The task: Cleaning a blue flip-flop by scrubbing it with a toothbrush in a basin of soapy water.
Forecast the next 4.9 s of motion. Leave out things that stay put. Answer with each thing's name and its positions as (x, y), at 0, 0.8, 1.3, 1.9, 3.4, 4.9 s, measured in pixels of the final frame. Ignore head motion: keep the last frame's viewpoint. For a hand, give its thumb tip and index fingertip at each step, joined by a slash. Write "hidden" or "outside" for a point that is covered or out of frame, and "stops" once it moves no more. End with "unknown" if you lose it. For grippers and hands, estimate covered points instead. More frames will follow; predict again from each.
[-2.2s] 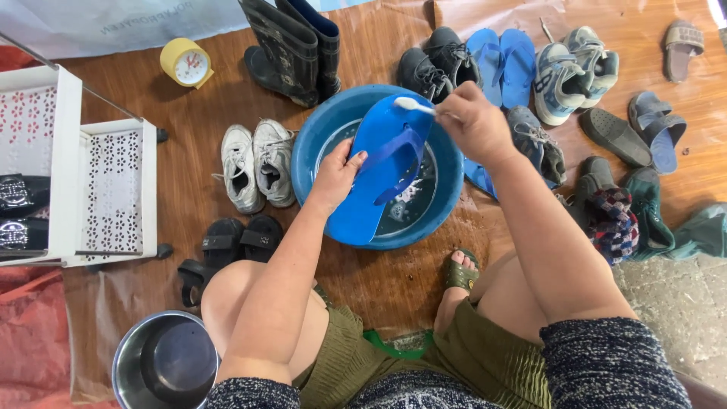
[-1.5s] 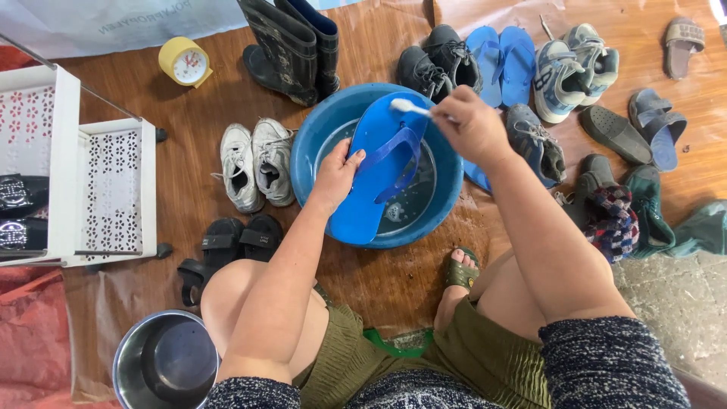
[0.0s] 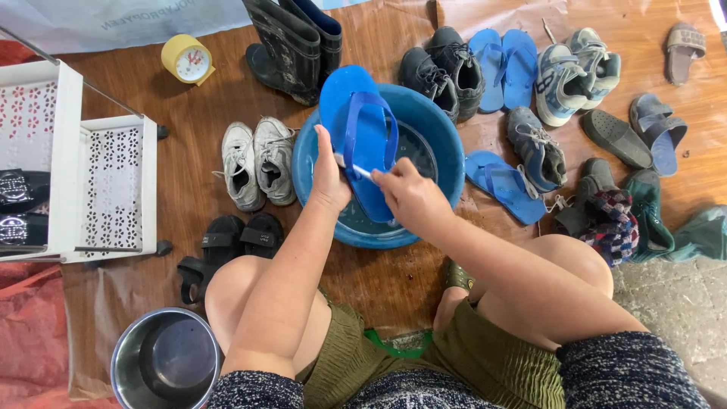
blue flip-flop: (360, 142) (385, 154) (341, 134) (360, 137) (327, 117) (310, 111)
white and purple toothbrush: (360, 172) (394, 109) (358, 178) (385, 138) (375, 150) (384, 165)
left hand: (317, 123)/(343, 122) (385, 167)/(361, 134) (324, 118)/(313, 117) (339, 124)/(331, 121) (314, 113)/(295, 114) (308, 117)/(279, 120)
right hand: (385, 183)/(372, 175) (411, 126)/(408, 119) (384, 190)/(377, 185) (401, 153)/(397, 148) (398, 164)/(394, 157) (406, 182)/(402, 174)

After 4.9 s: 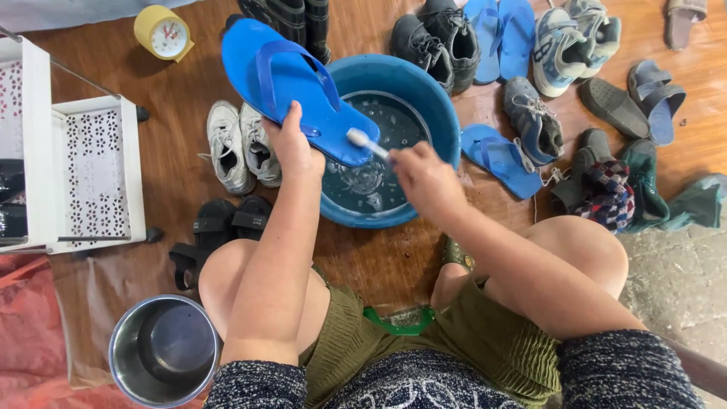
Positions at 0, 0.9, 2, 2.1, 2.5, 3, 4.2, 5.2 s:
blue flip-flop: (295, 93) (298, 96) (304, 93) (317, 96) (325, 98) (337, 102) (361, 115) (369, 115)
white and purple toothbrush: (375, 149) (370, 150) (361, 149) (365, 135) (379, 119) (382, 115) (369, 125) (388, 114)
left hand: (293, 100)/(263, 104) (296, 100)/(262, 112) (297, 98)/(277, 99) (316, 100)/(290, 98) (321, 102)/(290, 99) (331, 105)/(309, 94) (357, 151)/(341, 108) (362, 129)/(345, 103)
right hand: (398, 166)/(394, 158) (392, 167)/(390, 163) (389, 166)/(381, 155) (389, 152)/(382, 142) (399, 141)/(394, 129) (403, 138)/(397, 127) (389, 143)/(385, 131) (402, 142)/(399, 131)

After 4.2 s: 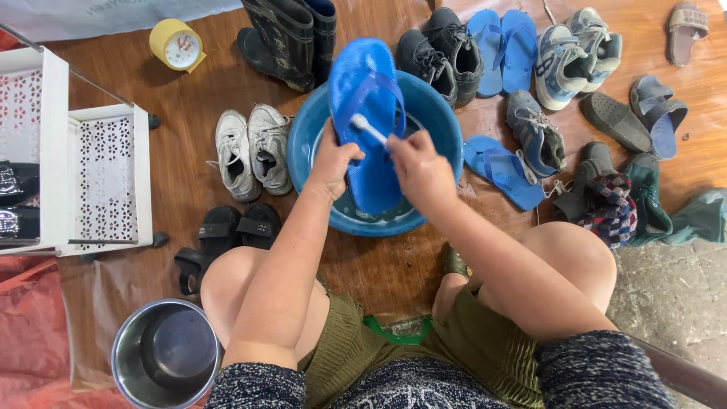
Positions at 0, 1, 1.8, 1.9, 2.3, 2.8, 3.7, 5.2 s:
blue flip-flop: (368, 125) (376, 125) (349, 121) (361, 129) (365, 141) (365, 143) (369, 175) (355, 150)
white and purple toothbrush: (376, 134) (394, 124) (384, 151) (392, 137) (394, 145) (398, 159) (411, 182) (394, 148)
left hand: (364, 159)/(349, 118) (369, 138)/(352, 113) (314, 105)/(331, 109) (328, 110)/(349, 110) (332, 118)/(361, 121) (340, 124)/(360, 132) (385, 198)/(354, 166) (314, 153)/(361, 143)
right hand: (395, 152)/(391, 140) (408, 151)/(406, 141) (405, 176)/(398, 163) (416, 162)/(407, 149) (412, 166)/(408, 158) (412, 175)/(410, 167) (411, 194)/(415, 194) (421, 153)/(406, 135)

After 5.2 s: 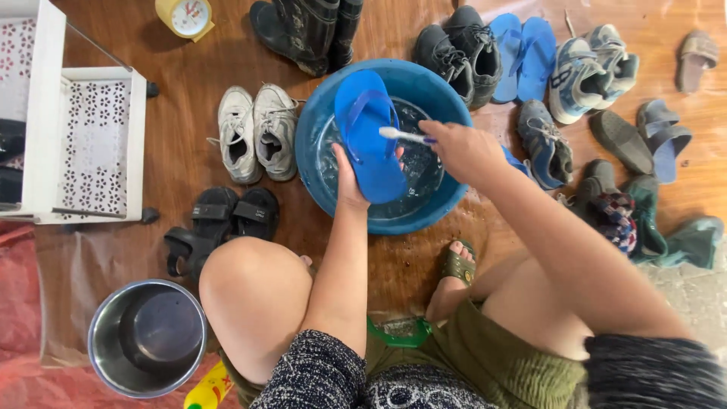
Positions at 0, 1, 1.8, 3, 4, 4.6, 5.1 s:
blue flip-flop: (370, 135) (343, 123) (345, 127) (341, 126) (359, 134) (366, 129) (379, 126)
white and purple toothbrush: (410, 136) (407, 182) (401, 179) (398, 184) (417, 177) (433, 159) (424, 152)
left hand: (329, 134)/(377, 128) (315, 145)/(345, 120) (320, 145)/(344, 128) (312, 149)/(341, 125) (322, 148)/(358, 120) (337, 141)/(372, 115) (354, 138)/(382, 129)
right hand: (438, 144)/(424, 124) (429, 193)/(413, 181) (426, 191)/(408, 176) (423, 194)/(407, 177) (435, 184)/(428, 177) (445, 168)/(436, 158) (443, 167)/(434, 155)

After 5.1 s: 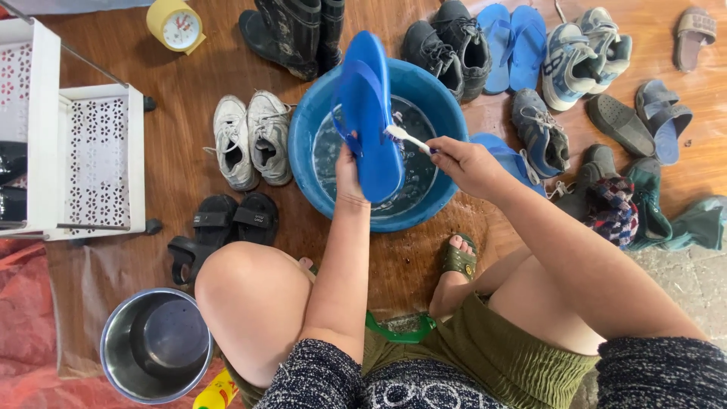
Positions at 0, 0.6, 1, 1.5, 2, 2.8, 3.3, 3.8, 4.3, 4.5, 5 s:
blue flip-flop: (369, 118) (378, 125) (350, 117) (373, 114) (351, 115) (380, 119) (355, 117) (371, 120) (361, 119) (358, 118) (352, 119)
white and purple toothbrush: (415, 141) (417, 138) (414, 159) (404, 140) (396, 158) (388, 158) (383, 179) (385, 168) (406, 144) (406, 142) (387, 177)
left hand: (345, 130)/(373, 120) (358, 125)/(372, 123) (304, 116)/(341, 101) (338, 119)/(364, 120) (315, 113)/(346, 110) (339, 121)/(370, 120) (317, 115)/(345, 111) (327, 125)/(361, 116) (319, 120)/(350, 109) (319, 115)/(348, 104) (317, 121)/(335, 113)
right hand: (433, 154)/(424, 143) (434, 154)/(427, 143) (433, 167)/(431, 160) (435, 158)/(409, 134) (428, 173)/(397, 155) (417, 174)/(389, 155) (415, 190)/(385, 176) (415, 185)/(386, 167) (433, 159)/(407, 142) (435, 159)/(409, 142) (422, 186)/(390, 175)

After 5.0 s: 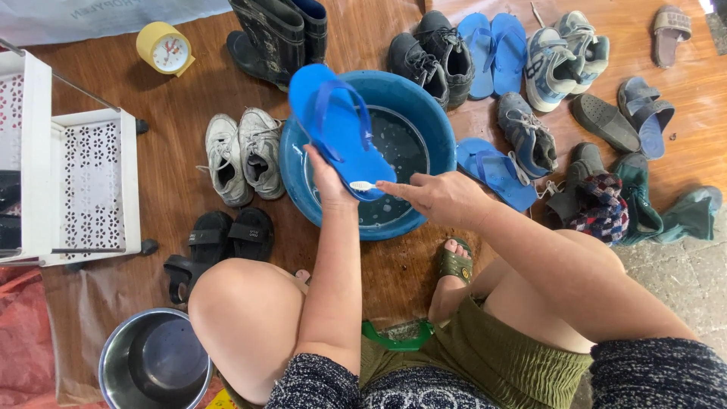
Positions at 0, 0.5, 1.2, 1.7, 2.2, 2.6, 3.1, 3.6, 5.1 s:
blue flip-flop: (338, 132) (376, 134) (383, 139) (389, 145) (398, 145) (409, 151) (390, 146) (392, 146) (333, 134)
white and purple toothbrush: (376, 186) (408, 121) (407, 113) (393, 147) (383, 145) (402, 116) (388, 133) (386, 144) (377, 191)
left hand: (304, 136)/(322, 128) (337, 143)/(368, 129) (346, 149)/(371, 139) (330, 153)/(379, 141) (337, 151)/(391, 136) (358, 161)/(396, 150) (348, 148)/(384, 141) (348, 149)/(378, 148) (301, 140)/(323, 129)
right hand: (410, 194)/(379, 184) (432, 143)/(410, 121) (426, 140)/(412, 114) (421, 163)/(398, 145) (412, 163)/(390, 147) (426, 141)/(411, 125) (417, 152)/(394, 133) (416, 164)/(391, 147) (406, 195)/(387, 193)

